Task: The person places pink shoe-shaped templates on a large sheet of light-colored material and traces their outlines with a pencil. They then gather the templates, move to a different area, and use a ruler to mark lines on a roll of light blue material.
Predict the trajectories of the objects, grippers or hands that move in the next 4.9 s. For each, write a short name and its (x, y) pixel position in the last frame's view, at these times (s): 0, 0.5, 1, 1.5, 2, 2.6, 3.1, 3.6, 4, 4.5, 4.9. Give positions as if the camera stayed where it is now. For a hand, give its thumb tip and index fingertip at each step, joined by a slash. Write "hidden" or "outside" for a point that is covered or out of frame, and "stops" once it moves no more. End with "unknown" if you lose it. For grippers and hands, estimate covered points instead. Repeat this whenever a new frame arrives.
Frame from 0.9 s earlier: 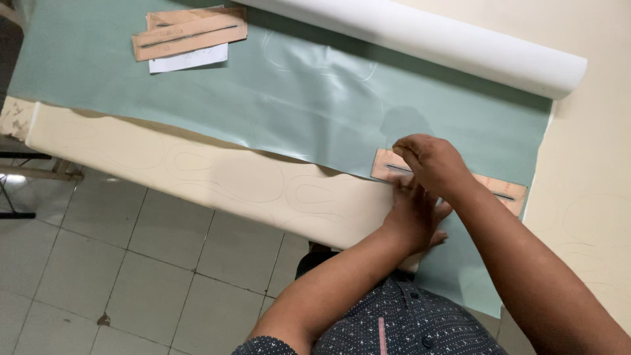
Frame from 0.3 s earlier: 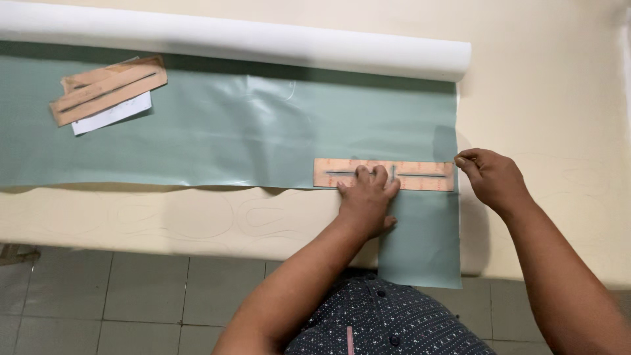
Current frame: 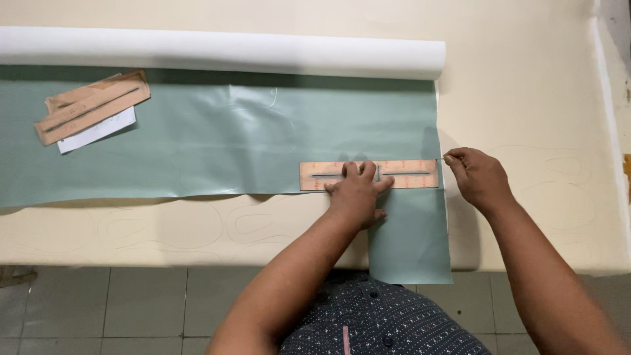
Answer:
thin marking pencil: (445, 159) (448, 189) (394, 192) (372, 198) (395, 198) (422, 198) (449, 182) (397, 180) (392, 182) (398, 183) hidden
left hand: (383, 218)/(392, 179) (378, 208)/(390, 182) (384, 182)/(386, 182) (402, 171)/(386, 194) (403, 173)/(387, 191) (392, 190)/(384, 194) (374, 229)/(372, 193) (378, 232)/(375, 195) (379, 233)/(378, 196) (383, 234)/(384, 203) (388, 245)/(395, 226)
right hand: (449, 158)/(450, 158) (453, 189)/(453, 189) (401, 196)/(402, 190) (382, 202)/(379, 196) (347, 211)/(339, 201) (429, 202)/(428, 199) (458, 181)/(454, 180) (402, 180)/(402, 178) (394, 183)/(394, 180) (396, 184)/(398, 182) (333, 194)/(333, 188)

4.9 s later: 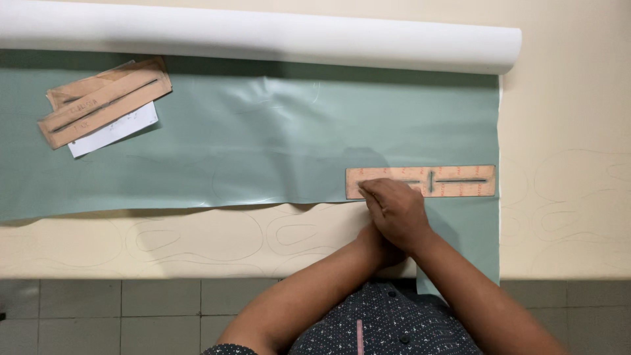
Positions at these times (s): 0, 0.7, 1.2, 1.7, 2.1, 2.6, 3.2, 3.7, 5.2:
long tan slotted ruler template with red markings: (420, 181) (414, 178) (413, 146) stops
left hand: (413, 238)/(420, 218) (334, 185)/(320, 172) (333, 143)/(326, 131) (324, 156)/(326, 144) (325, 157)/(327, 146) (323, 157)/(324, 145) (323, 158)/(323, 146) (325, 160)/(325, 146) (417, 193)/(411, 155)
right hand: (366, 192)/(365, 186) (448, 187)/(467, 173) (454, 166)/(472, 140) (461, 163)/(477, 143) (469, 163)/(478, 144) (476, 164)/(471, 140) (475, 165)/(472, 144) (469, 164)/(474, 145) (480, 162)/(482, 144)

